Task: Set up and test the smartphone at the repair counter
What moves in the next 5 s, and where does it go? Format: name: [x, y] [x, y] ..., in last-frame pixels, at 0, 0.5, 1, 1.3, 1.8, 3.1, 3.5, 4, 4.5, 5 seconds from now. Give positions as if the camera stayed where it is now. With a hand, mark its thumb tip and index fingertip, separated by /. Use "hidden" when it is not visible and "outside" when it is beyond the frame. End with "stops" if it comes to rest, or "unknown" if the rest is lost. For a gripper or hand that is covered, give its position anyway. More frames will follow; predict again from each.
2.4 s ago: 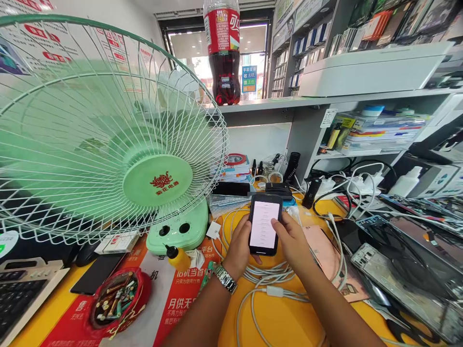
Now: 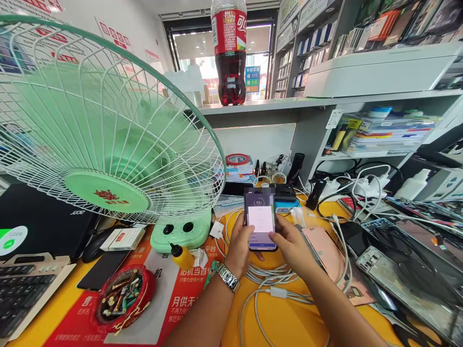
white charging cable: [347, 258] [347, 258] [347, 258] [347, 258] [347, 258] [347, 258] [347, 258] [354, 325] [336, 258] [325, 261]
left hand: [256, 226]/[256, 210] [256, 226]/[256, 211] [257, 223]/[256, 213] [249, 220]/[255, 211] [254, 226]/[256, 212] [247, 214]/[269, 211] [246, 216]/[265, 210] [247, 219]/[257, 208] [241, 215]/[260, 211] [238, 214]/[264, 213]
right hand: [268, 232]/[262, 214] [269, 233]/[262, 215] [269, 233]/[262, 216] [268, 233]/[262, 216] [268, 233]/[262, 216] [328, 221]/[326, 221] [373, 224]/[368, 219] outside [289, 262]/[291, 285] [269, 257]/[268, 276]

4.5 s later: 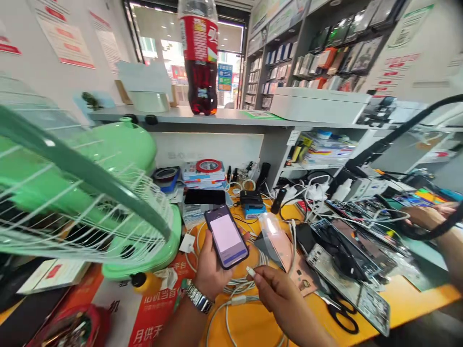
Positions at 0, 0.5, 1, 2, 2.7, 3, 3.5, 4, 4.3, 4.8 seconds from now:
white charging cable: [292, 265] [286, 269] [286, 264] [285, 261] [285, 260] [285, 258] [285, 244] [286, 249] stops
left hand: [213, 229]/[232, 223] [210, 228]/[235, 226] [213, 231]/[242, 235] [211, 230]/[245, 236] [218, 236]/[240, 229] [231, 259]/[248, 234] [232, 260]/[243, 232] [227, 257]/[244, 233] [236, 258]/[245, 234] [217, 229]/[243, 228]
right hand: [256, 274]/[258, 294] [239, 271]/[238, 287] [237, 270]/[234, 287] [232, 280]/[233, 295] [237, 274]/[239, 277] [240, 274]/[240, 276] [267, 265]/[272, 272] [274, 240]/[276, 225] [261, 238]/[260, 225] [247, 225]/[240, 229]

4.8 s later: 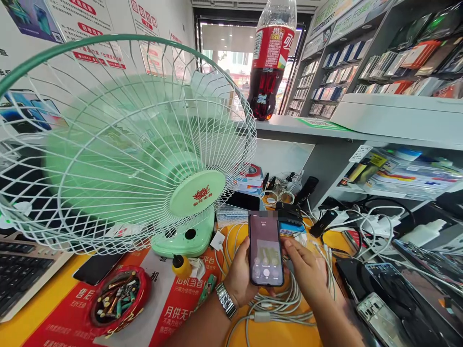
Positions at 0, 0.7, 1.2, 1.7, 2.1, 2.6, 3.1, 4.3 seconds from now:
right hand: [285, 243]/[275, 243] [284, 247]/[273, 253] [279, 252]/[269, 241] [276, 254]/[269, 242] [285, 247]/[270, 244] [283, 250]/[270, 243] [275, 255]/[268, 243] [268, 275]/[270, 233]

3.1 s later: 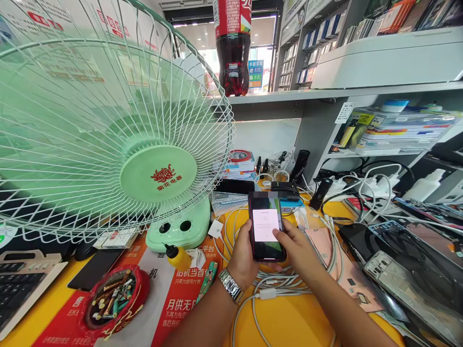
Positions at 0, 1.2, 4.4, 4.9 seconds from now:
smartphone in dark case: [266, 227] [260, 222] [34, 338] outside
left hand: [253, 220]/[274, 219] [246, 216]/[269, 218] [43, 344]/[38, 305] [42, 342]/[30, 304]
right hand: [272, 228]/[264, 219] [266, 248]/[264, 209] [287, 221]/[279, 218] [287, 223]/[279, 220]

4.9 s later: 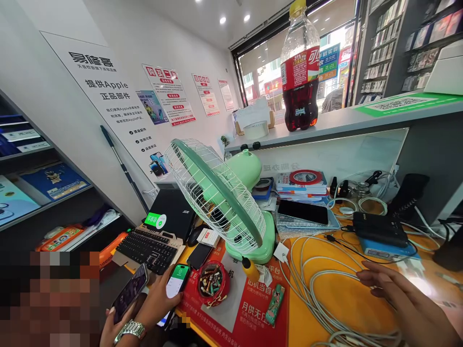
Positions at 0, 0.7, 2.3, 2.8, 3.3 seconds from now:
smartphone in dark case: [173, 289] [175, 287] [314, 276] [338, 273] [337, 278]
left hand: [179, 290]/[173, 265] [177, 290]/[177, 270] [328, 303]/[290, 258] [332, 283]/[336, 262] [337, 283]/[335, 266]

